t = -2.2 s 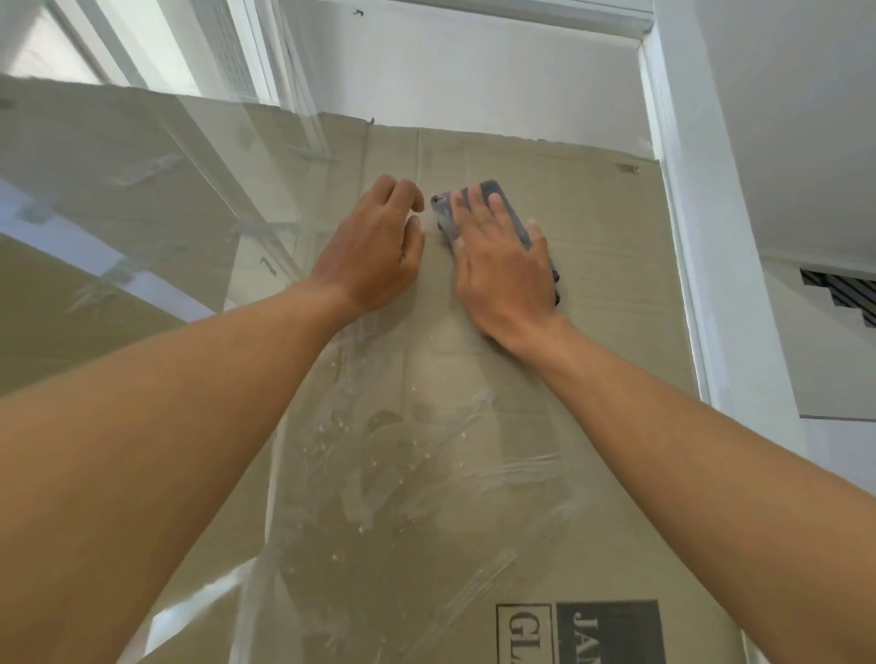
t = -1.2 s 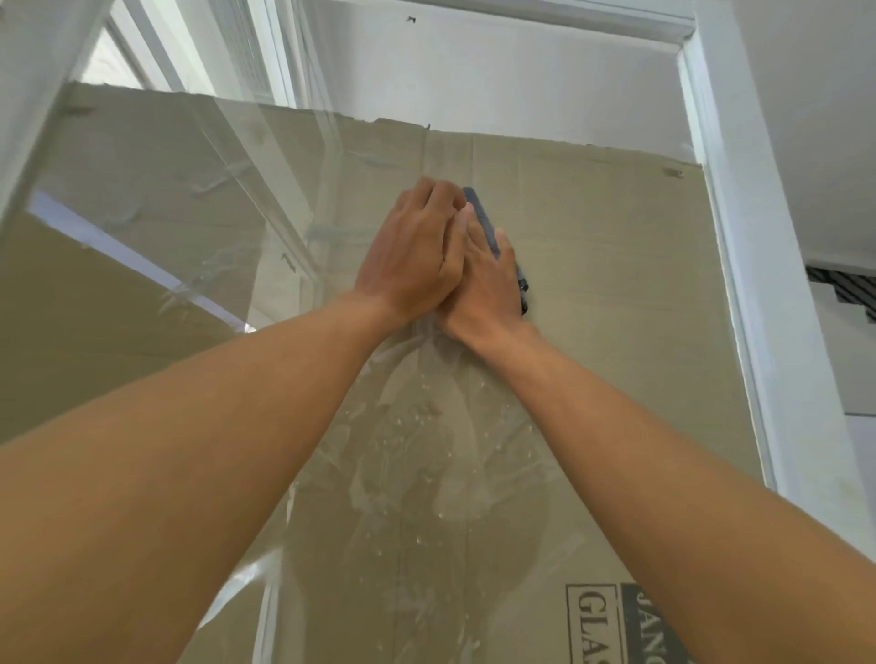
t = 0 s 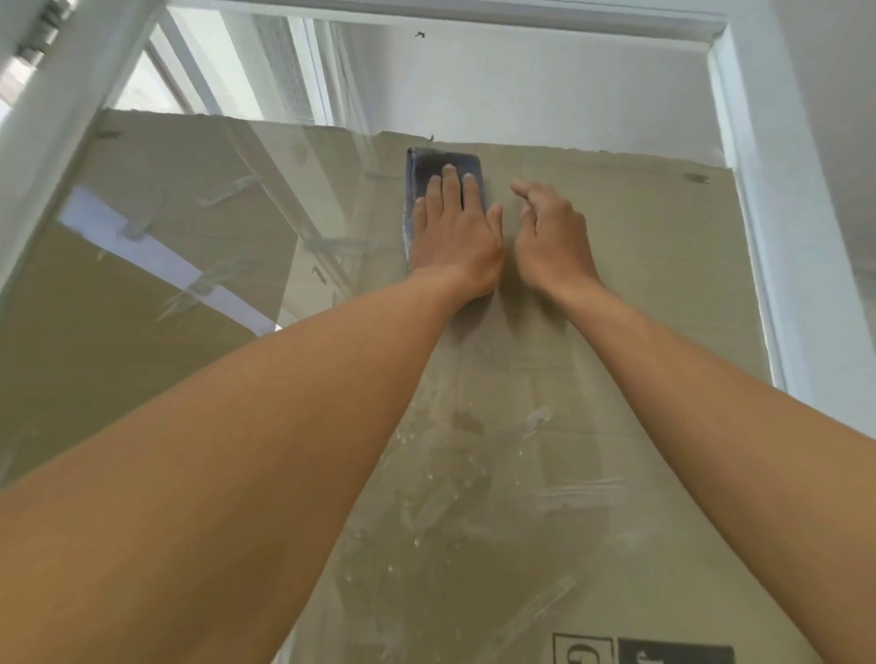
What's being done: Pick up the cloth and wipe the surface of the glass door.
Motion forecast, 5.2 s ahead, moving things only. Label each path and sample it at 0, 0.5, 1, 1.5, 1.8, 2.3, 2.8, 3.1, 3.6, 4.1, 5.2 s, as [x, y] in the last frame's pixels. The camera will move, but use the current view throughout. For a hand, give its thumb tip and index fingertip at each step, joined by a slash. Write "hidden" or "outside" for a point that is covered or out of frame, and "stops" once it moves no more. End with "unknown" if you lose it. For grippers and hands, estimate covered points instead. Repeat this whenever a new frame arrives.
folded gray cloth: [443, 199] [405, 160] [378, 211] [338, 162] [288, 178] [335, 220] [319, 189] [226, 179] [216, 207] [240, 143] [177, 159]
left hand: [490, 203]/[461, 172] [437, 179]/[422, 136] [421, 220]/[413, 186] [367, 168]/[363, 127] [315, 185]/[309, 142] [374, 235]/[382, 189] [348, 202]/[353, 159] [252, 187]/[254, 144] [244, 223]/[260, 177] [263, 152]/[273, 113] [201, 172]/[216, 131]
right hand: [532, 205]/[517, 180] [491, 200]/[501, 171] [460, 217]/[479, 182] [430, 210]/[444, 175] [420, 220]/[436, 184] [408, 221]/[424, 185] [372, 204]/[385, 167] [332, 210]/[346, 178] [297, 213]/[313, 178] [290, 184]/[307, 149] [226, 184]/[243, 150]

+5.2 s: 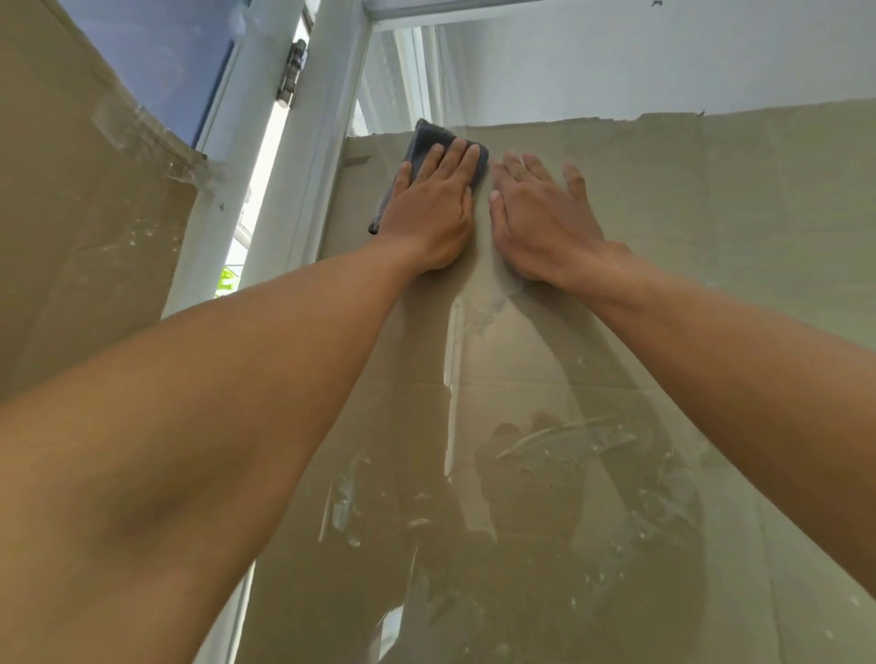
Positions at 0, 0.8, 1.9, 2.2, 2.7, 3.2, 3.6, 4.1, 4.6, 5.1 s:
folded gray cloth: [434, 174] [360, 182] [372, 268] [386, 214] [443, 245] [465, 190] [512, 245] [501, 202] [557, 264] [558, 264]
left hand: [463, 183]/[469, 140] [383, 189]/[378, 148] [399, 279]/[402, 227] [415, 215]/[409, 168] [475, 256]/[479, 201] [498, 193]/[494, 145] [550, 256]/[556, 202] [536, 208]/[533, 158] [613, 267]/[596, 209] [540, 200]/[569, 212]
right hand: [499, 193]/[501, 155] [490, 204]/[497, 168] [471, 261]/[472, 220] [511, 228]/[514, 190] [533, 231]/[535, 193] [555, 243]/[550, 202] [581, 243]/[580, 203] [596, 260]/[589, 217] [624, 285]/[633, 221] [506, 278]/[551, 203]

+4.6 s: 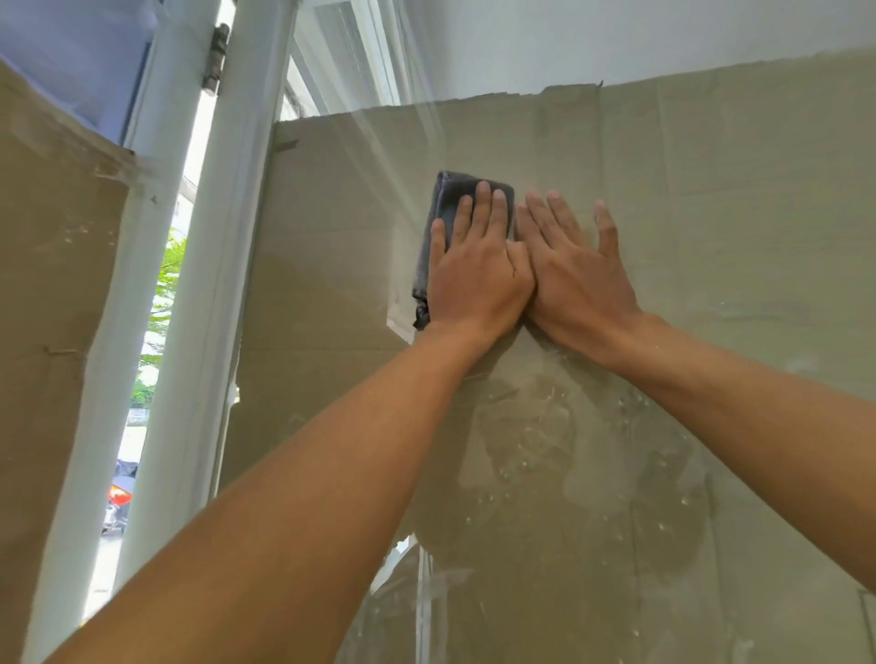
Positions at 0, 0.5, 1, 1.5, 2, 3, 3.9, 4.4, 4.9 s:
folded gray cloth: [464, 238] [466, 238] [500, 179] [546, 230] [607, 237] [716, 277] [786, 271] [867, 219] [847, 221]
left hand: [509, 239]/[497, 185] [431, 183]/[461, 192] [464, 192]/[460, 176] [492, 216]/[486, 195] [517, 230]/[497, 200] [617, 253]/[595, 214] [727, 252]/[705, 212] [748, 270]/[723, 215] [807, 262]/[779, 213]
right hand: [519, 254]/[527, 196] [420, 253]/[456, 182] [480, 175]/[502, 126] [514, 220]/[529, 167] [581, 231]/[602, 175] [662, 276]/[704, 213] [758, 264]/[780, 203] [847, 210]/outside [819, 210]/[834, 147]

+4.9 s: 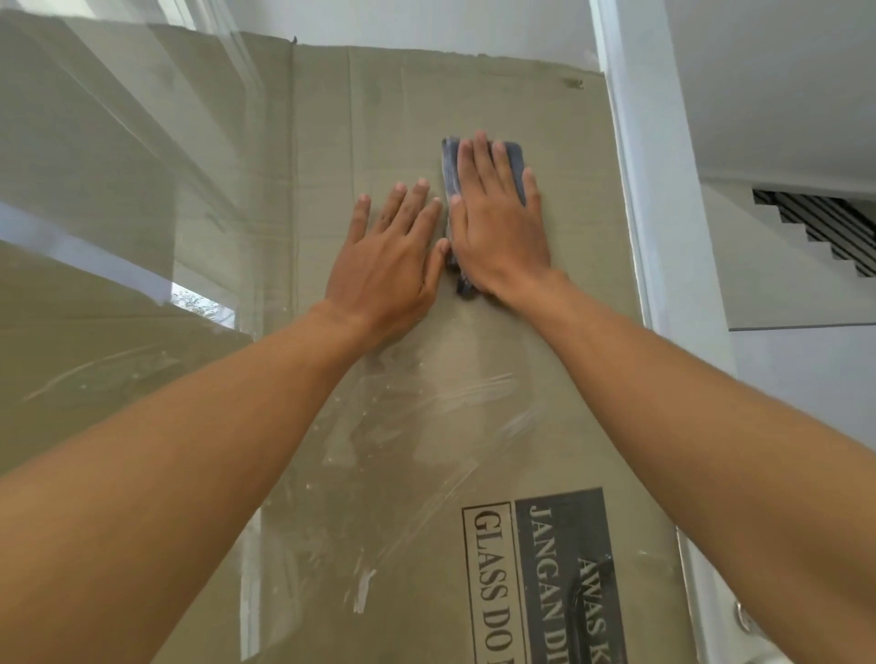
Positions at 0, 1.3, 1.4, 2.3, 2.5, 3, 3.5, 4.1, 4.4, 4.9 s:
folded gray cloth: [485, 205] [615, 282] [619, 305] [527, 355] [568, 345] [490, 298] [506, 280] [443, 322] [435, 332] [424, 323]
left hand: [440, 238]/[431, 194] [492, 281]/[481, 236] [490, 286]/[481, 243] [443, 306]/[437, 262] [437, 304]/[430, 261] [411, 295]/[405, 253] [402, 288]/[399, 244] [422, 301]/[423, 271] [458, 324]/[457, 294] [479, 313]/[437, 264]
right hand: [461, 194]/[473, 139] [601, 274]/[614, 222] [605, 299]/[619, 247] [509, 359]/[512, 302] [552, 339]/[562, 282] [471, 297]/[477, 239] [490, 271]/[502, 217] [396, 348]/[407, 282] [403, 356]/[406, 287] [506, 299]/[496, 258]

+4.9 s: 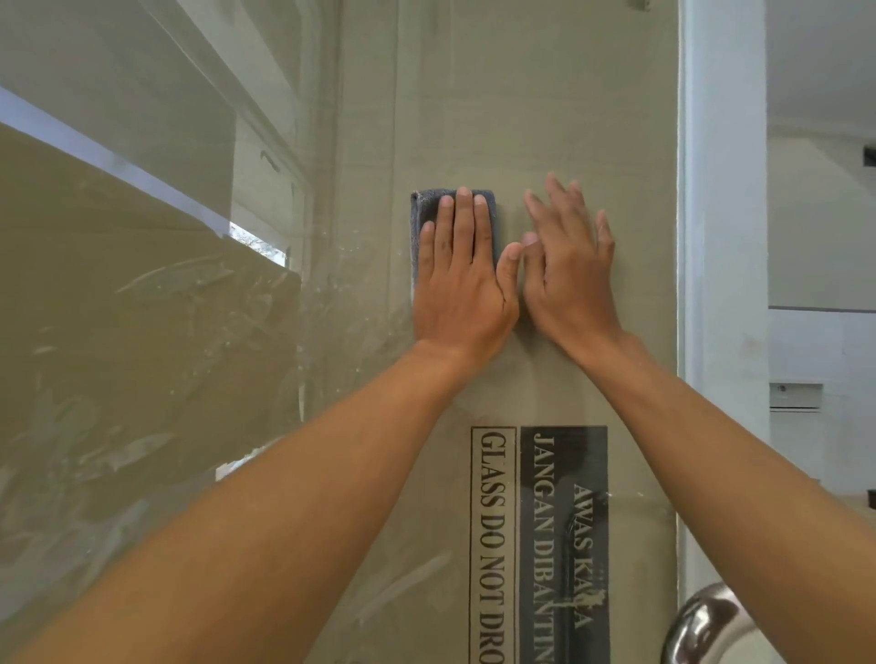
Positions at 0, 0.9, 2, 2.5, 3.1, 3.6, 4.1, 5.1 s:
folded gray cloth: [453, 253] [421, 239] [360, 170] [313, 258] [269, 185] [283, 263] [286, 209] [239, 176]
left hand: [506, 247]/[471, 195] [444, 255]/[448, 194] [389, 191]/[389, 134] [341, 283]/[362, 233] [297, 190]/[291, 131] [313, 281]/[325, 223] [315, 226]/[326, 170] [267, 194]/[265, 133]
right hand: [536, 235]/[531, 193] [502, 234]/[503, 181] [446, 232]/[454, 181] [417, 247]/[423, 195] [363, 211]/[369, 160] [371, 256]/[371, 203] [395, 203]/[409, 159] [323, 216]/[330, 165]

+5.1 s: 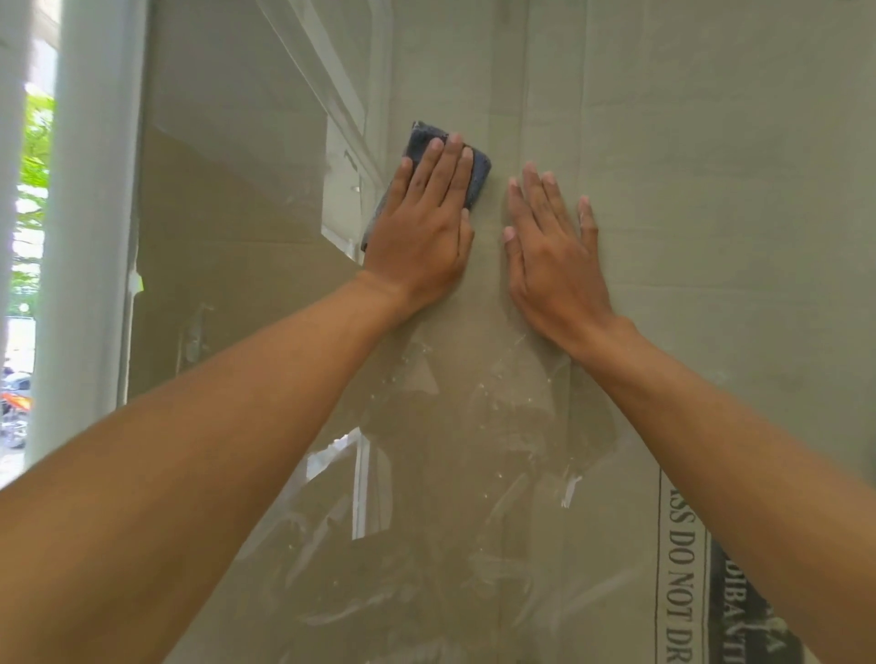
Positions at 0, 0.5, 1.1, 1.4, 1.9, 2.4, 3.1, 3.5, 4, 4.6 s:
folded gray cloth: [431, 192] [400, 247] [376, 226] [365, 261] [298, 185] [303, 271] [262, 194] [239, 302] [208, 204] [198, 177]
left hand: [459, 209]/[460, 149] [422, 269]/[431, 210] [398, 253]/[412, 194] [383, 283]/[406, 232] [318, 193]/[308, 133] [343, 286]/[333, 228] [288, 204]/[276, 147] [264, 327]/[278, 279] [232, 220]/[225, 164] [220, 189]/[217, 134]
right hand: [515, 230]/[519, 179] [478, 248]/[481, 196] [458, 234]/[462, 183] [449, 244]/[453, 192] [420, 227]/[422, 177] [386, 254]/[409, 202] [368, 236]/[382, 181] [330, 272]/[344, 217] [316, 267]/[328, 213] [273, 244]/[268, 189]

